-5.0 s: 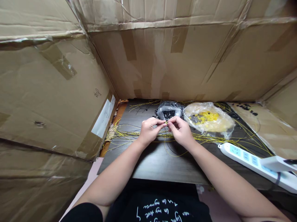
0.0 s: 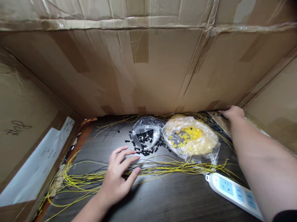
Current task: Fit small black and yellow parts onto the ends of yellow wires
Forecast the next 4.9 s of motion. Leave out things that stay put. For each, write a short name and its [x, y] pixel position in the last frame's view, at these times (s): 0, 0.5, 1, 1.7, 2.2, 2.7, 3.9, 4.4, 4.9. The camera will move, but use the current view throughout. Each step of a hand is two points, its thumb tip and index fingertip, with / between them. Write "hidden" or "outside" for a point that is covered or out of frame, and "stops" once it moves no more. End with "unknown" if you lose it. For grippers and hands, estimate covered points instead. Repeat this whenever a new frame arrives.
yellow wire: hidden hidden hidden [95, 165] [94, 157] [99, 164] hidden hidden [88, 159]
left hand: [136, 168]/[140, 160] [143, 180]/[147, 173] outside/[110, 202] outside/[78, 193] outside outside unknown

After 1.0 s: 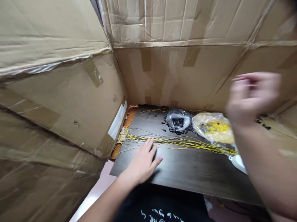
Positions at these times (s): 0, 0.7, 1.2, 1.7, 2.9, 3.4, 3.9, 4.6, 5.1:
yellow wire: hidden hidden hidden hidden [104, 181] [136, 140] hidden hidden [246, 132]
yellow wire: hidden [143, 129] [149, 121] [149, 127] hidden hidden [146, 121] stops
left hand: [163, 159]/[159, 146] [142, 152]/[138, 139] [129, 165]/[127, 155] [112, 168]/[117, 165] [112, 150]/[112, 166] [142, 136]/[141, 154] [120, 131]/[118, 138] [132, 125]/[133, 126] [191, 159]/[185, 161]

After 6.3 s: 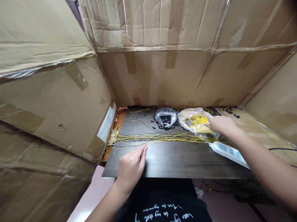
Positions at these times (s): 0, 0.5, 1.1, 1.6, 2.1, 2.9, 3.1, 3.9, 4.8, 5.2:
yellow wire: [183, 140] [162, 146] [162, 146] [162, 146] [162, 146] [162, 146] [162, 146] [162, 146] hidden hidden
yellow wire: [134, 121] [134, 121] [134, 121] [137, 120] [140, 119] [138, 120] [139, 120] [141, 122] [145, 126] [143, 123]
left hand: [146, 152]/[147, 145] [140, 150]/[141, 142] [140, 151]/[142, 143] [138, 150]/[140, 142] [135, 150]/[138, 142] [134, 150]/[137, 143] [133, 150]/[135, 142] [131, 150]/[132, 144] [137, 145]/[132, 132] [135, 143]/[134, 134]
right hand: [206, 125]/[213, 127] [153, 127]/[153, 126] [146, 121]/[146, 122] [155, 112]/[156, 114] [158, 117]/[158, 118] [151, 130]/[151, 131] [152, 126]/[152, 127] [161, 119]/[159, 119] [184, 114]/[185, 115] [180, 124]/[185, 137]

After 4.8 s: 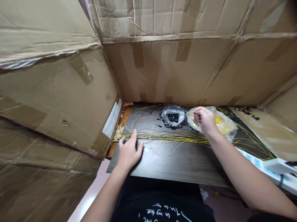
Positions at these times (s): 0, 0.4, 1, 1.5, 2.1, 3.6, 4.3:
yellow wire: [151, 123] [149, 121] [146, 120] [146, 120] [146, 122] [156, 98] [206, 54]
left hand: [142, 143]/[137, 129] [140, 142]/[139, 132] [138, 145]/[137, 135] [137, 154]/[129, 143] [139, 153]/[129, 142] [148, 138]/[142, 127] [194, 140]/[189, 124]
right hand: [195, 113]/[196, 114] [189, 124]/[194, 138] [150, 121]/[153, 119] [150, 122]/[150, 121] [147, 124]/[149, 123] [155, 99]/[158, 102] [200, 53]/[205, 59]

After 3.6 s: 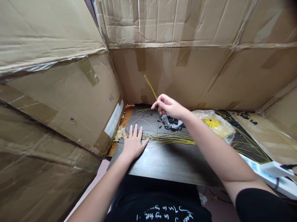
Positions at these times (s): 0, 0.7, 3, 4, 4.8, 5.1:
yellow wire: [157, 100] [201, 64] hidden hidden [166, 120] [164, 119]
left hand: [148, 139]/[142, 128] [193, 142]/[189, 126] unknown
right hand: [156, 101]/[159, 104] [197, 62]/[201, 67] unknown

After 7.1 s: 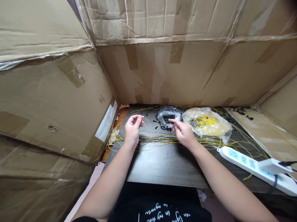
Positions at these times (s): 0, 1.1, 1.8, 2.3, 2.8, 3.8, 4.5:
yellow wire: [155, 123] [181, 117] [182, 123] [209, 111] [169, 123] [164, 131] [162, 132]
small black part: hidden hidden hidden hidden [159, 125] [152, 123] [156, 127]
left hand: [142, 117]/[141, 117] [125, 110]/[125, 110] [123, 113]/[122, 112] [140, 109]/[137, 104] [169, 122]/[170, 123] [153, 125]/[155, 123] [156, 128]/[155, 130]

